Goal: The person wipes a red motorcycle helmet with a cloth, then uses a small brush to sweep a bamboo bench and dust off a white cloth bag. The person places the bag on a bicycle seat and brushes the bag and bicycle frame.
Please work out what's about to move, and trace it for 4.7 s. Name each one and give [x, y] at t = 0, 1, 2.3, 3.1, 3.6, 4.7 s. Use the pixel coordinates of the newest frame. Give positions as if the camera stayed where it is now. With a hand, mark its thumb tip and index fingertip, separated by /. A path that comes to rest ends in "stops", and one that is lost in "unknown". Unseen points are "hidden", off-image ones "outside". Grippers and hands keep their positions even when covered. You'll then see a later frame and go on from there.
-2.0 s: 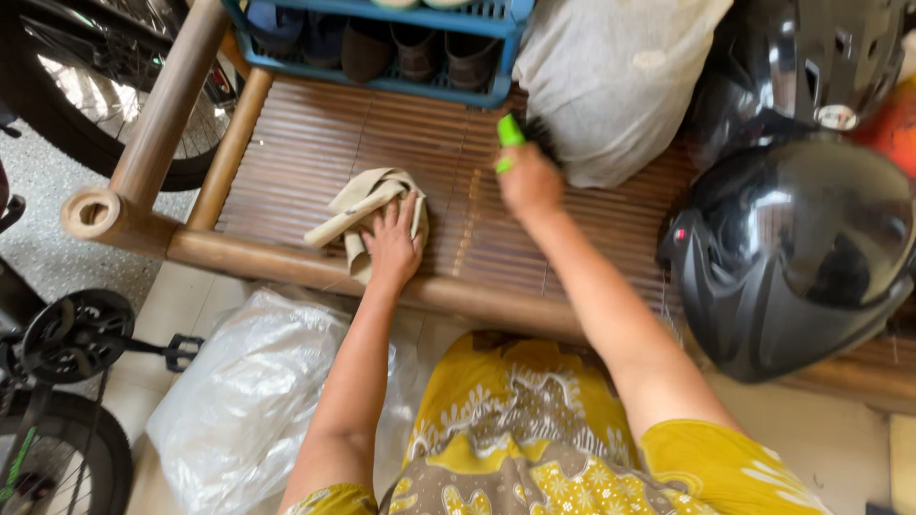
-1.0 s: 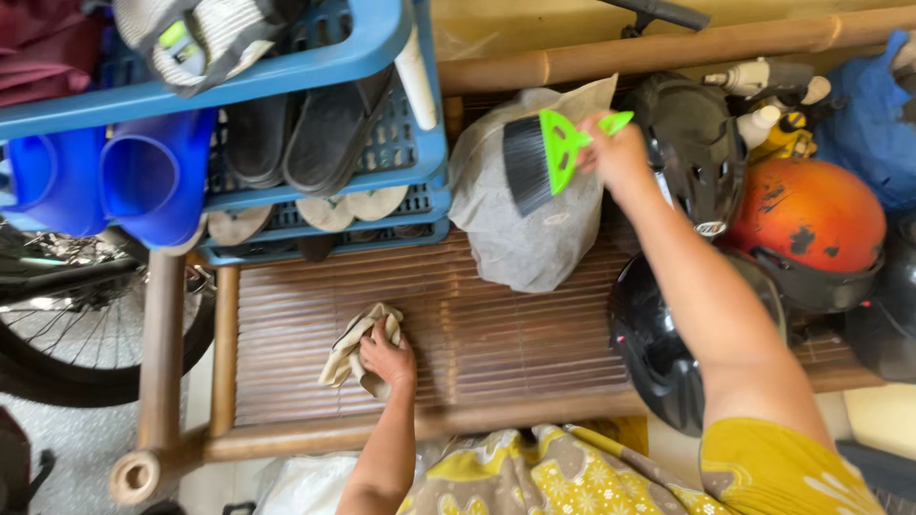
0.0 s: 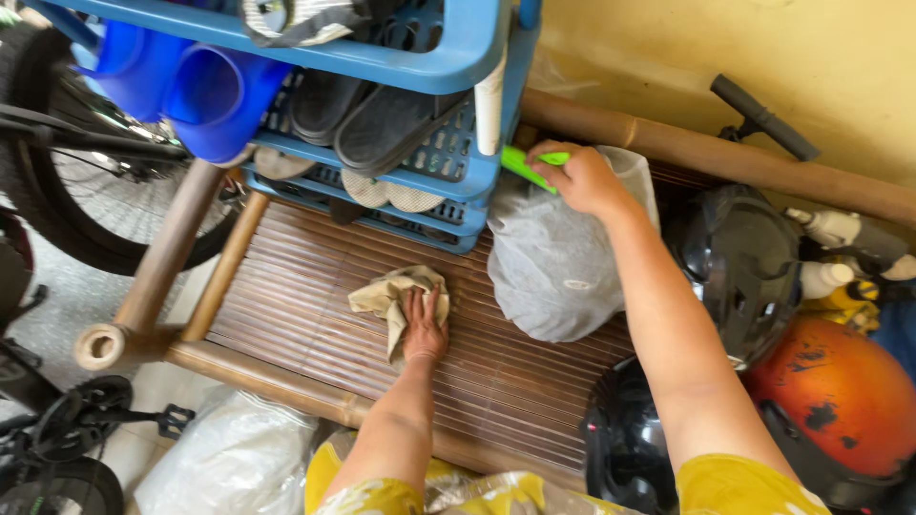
green hand brush: [527, 166] [463, 311] [356, 316] [56, 372] outside outside
beige wiping cloth: [398, 300] [400, 314] [301, 298] [243, 407] outside [18, 282]
left hand: [445, 323]/[436, 283] [402, 344]/[426, 326] [305, 323]/[312, 300] [223, 409]/[231, 377] outside outside
right hand: [542, 164]/[541, 155] [457, 332]/[460, 329] [372, 327]/[372, 324] [116, 367]/[120, 355] [55, 191]/[54, 155] outside

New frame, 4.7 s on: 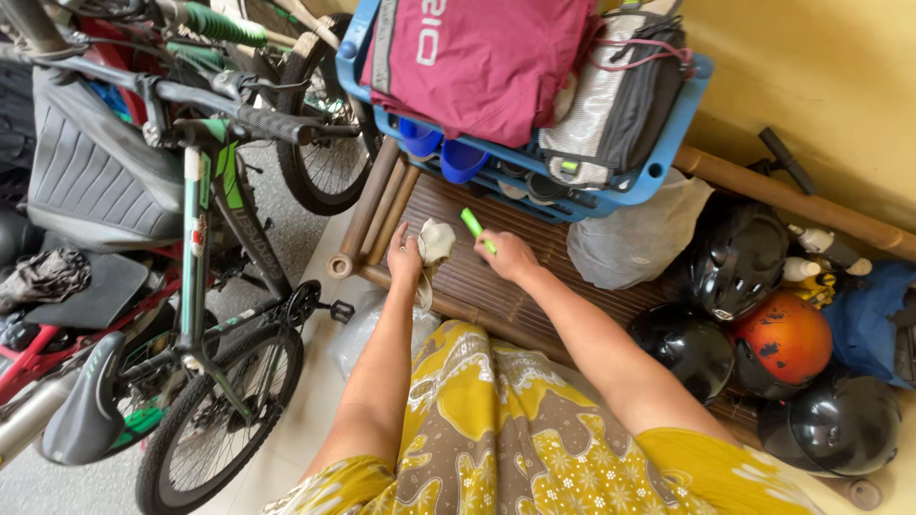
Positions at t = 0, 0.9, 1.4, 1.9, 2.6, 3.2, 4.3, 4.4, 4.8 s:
green hand brush: [474, 226] [481, 214] [547, 199] [632, 226] [743, 144] [895, 238] [676, 139] [680, 135] outside
beige wiping cloth: [434, 246] [465, 234] [455, 235] [530, 251] [621, 219] [683, 232] [652, 223] [649, 222] [644, 227]
left hand: [411, 238]/[406, 224] [448, 209]/[439, 175] [445, 210]/[437, 175] [523, 222]/[527, 196] [604, 210]/[599, 180] [655, 220]/[656, 196] [631, 214]/[616, 192] [623, 215]/[609, 199] [624, 215]/[620, 212]
right hand: [479, 247]/[482, 241] [489, 234]/[491, 229] [532, 213]/[535, 205] [669, 233]/[659, 235] [729, 160]/[732, 156] [882, 242]/[882, 242] [690, 139]/[684, 139] [699, 134]/[690, 134] outside

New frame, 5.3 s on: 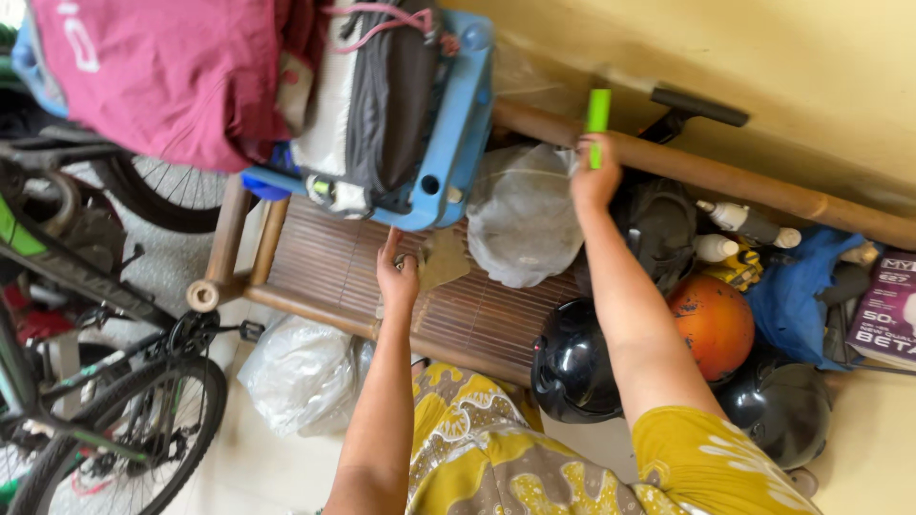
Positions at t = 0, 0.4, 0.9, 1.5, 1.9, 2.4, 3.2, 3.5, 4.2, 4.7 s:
green hand brush: [598, 114] [536, 218] [414, 281] [282, 324] [386, 271] [363, 356] [395, 362] [408, 360] [407, 362] [360, 376]
beige wiping cloth: [442, 260] [424, 308] [388, 336] [382, 369] [404, 342] [432, 319] [443, 349] [457, 352] [460, 357] [442, 369]
white stuffed bag: [301, 375] [301, 375] [301, 375] [301, 375] [301, 375] [301, 375] [343, 365] [365, 351] [363, 365] [310, 392]
clear plastic bag with contents: hidden hidden hidden hidden hidden hidden [394, 400] [417, 392] [410, 400] [262, 391]
left hand: [406, 257]/[393, 229] [381, 314]/[368, 291] [311, 372]/[294, 355] [278, 405]/[289, 391] [312, 380]/[317, 378] [333, 357]/[340, 355] [339, 391]/[323, 413] [364, 380]/[353, 403] [359, 399]/[367, 403] [311, 439]/[308, 435]
right hand: [587, 147]/[587, 140] [533, 247]/[533, 242] [421, 301]/[423, 295] [298, 310]/[298, 309] [373, 286]/[387, 285] [328, 341]/[325, 331] [362, 362]/[368, 341] [390, 366]/[387, 339] [392, 369]/[385, 352] [355, 389]/[340, 364]

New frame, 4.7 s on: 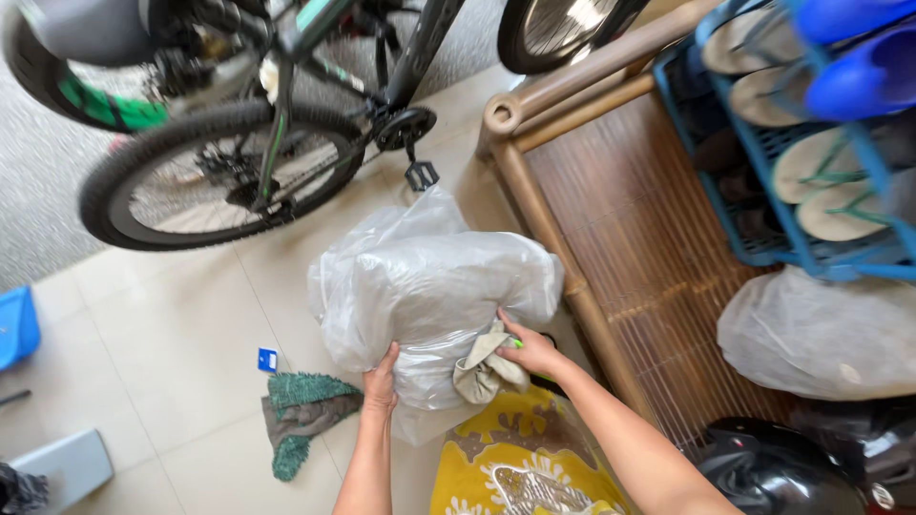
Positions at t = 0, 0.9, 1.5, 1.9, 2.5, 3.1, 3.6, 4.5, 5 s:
green hand brush: [517, 345] [853, 389] [739, 322] [732, 147] [779, 253] [842, 374] [665, 303] [565, 251] [643, 273]
beige wiping cloth: [487, 366] [780, 359] [744, 348] stops
white stuffed bag: [444, 298] [720, 198] [679, 196] [680, 191] [666, 237] [581, 326] outside outside outside
clear plastic bag with contents: [386, 236] outside [646, 301] stops
left hand: [399, 345]/[387, 330] [633, 184]/[595, 141] [682, 86]/[619, 59] [653, 106]/[623, 65] [635, 156]/[632, 150] [500, 312]/[511, 267] outside outside [137, 427]/[123, 402]
right hand: [500, 351]/[503, 308] [840, 368]/[878, 346] [778, 315]/[768, 301] [735, 181]/[738, 176] [828, 292]/[831, 275] outside [685, 256]/[684, 253] [578, 216]/[611, 178] [630, 294]/[650, 267]

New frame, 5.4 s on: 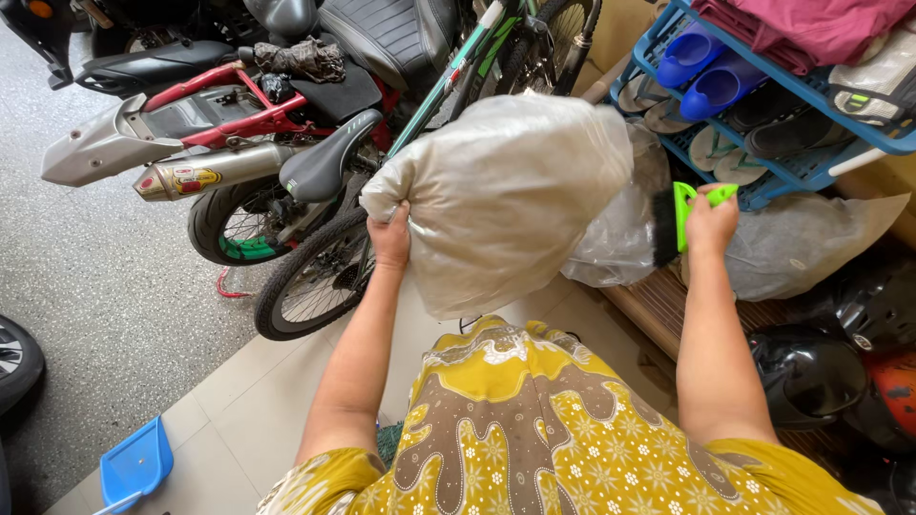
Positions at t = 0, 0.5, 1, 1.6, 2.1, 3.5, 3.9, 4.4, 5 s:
green hand brush: [684, 215] [631, 255] [537, 152] [415, 75] [377, 46] [523, 207] [559, 153] [638, 264] [613, 166]
white stuffed bag: [498, 200] [513, 168] [470, 58] outside outside [318, 4] stops
clear plastic bag with contents: [630, 215] [630, 215] [630, 215] [630, 215] [630, 215] [630, 215] [577, 111] [609, 119] [591, 143]
left hand: [405, 203]/[403, 197] [417, 182]/[423, 182] [399, 104]/[394, 96] [285, 26]/[303, 26] outside [481, 121]/[466, 109] [518, 140]/[493, 118] [522, 140]/[510, 125] [513, 153]/[500, 150]
right hand: [699, 194]/[705, 189] [637, 228]/[632, 219] [532, 89]/[510, 115] [406, 29]/[394, 38] [368, 11]/[373, 23] [536, 180]/[542, 178] [570, 153]/[578, 149] [637, 258]/[645, 248] [619, 165]/[623, 160]

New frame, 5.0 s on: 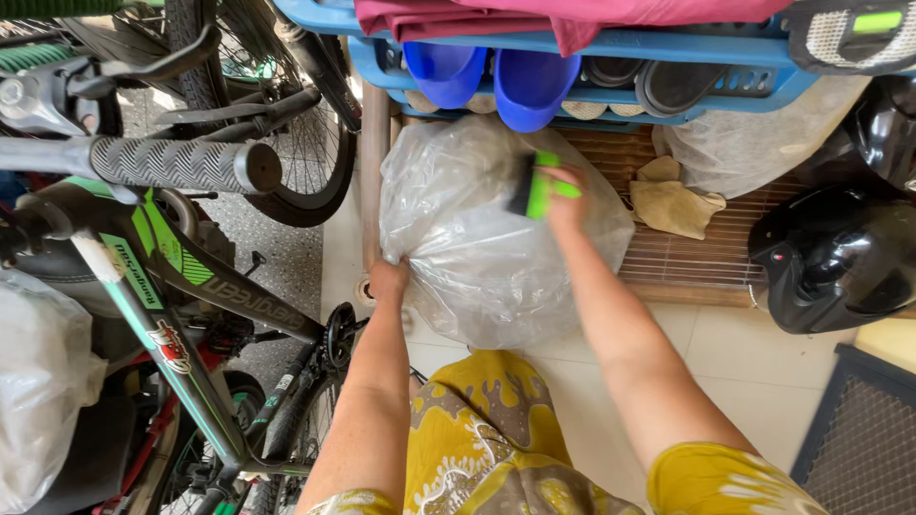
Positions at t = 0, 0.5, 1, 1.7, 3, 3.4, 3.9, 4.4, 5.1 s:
green hand brush: [538, 187] [504, 270] [581, 285] [516, 259] [613, 372] [526, 324] [589, 314] [527, 304] [513, 265]
clear plastic bag with contents: [494, 232] [518, 225] [495, 219] [475, 209] [532, 242] [493, 245] [481, 254] [484, 282] [488, 259]
left hand: [408, 258]/[391, 260] [419, 247]/[409, 242] [419, 261]/[410, 238] [391, 208]/[332, 183] [490, 361]/[498, 355] [464, 357]/[470, 351] [440, 351]/[449, 346] [426, 379]/[442, 366] [465, 292]/[471, 274]
right hand: [544, 178]/[544, 169] [530, 273]/[526, 265] [602, 288]/[608, 283] [538, 245]/[536, 239] [668, 347]/[679, 342] [554, 325]/[555, 316] [624, 323]/[627, 312] [536, 323]/[530, 314] [530, 268]/[525, 260]

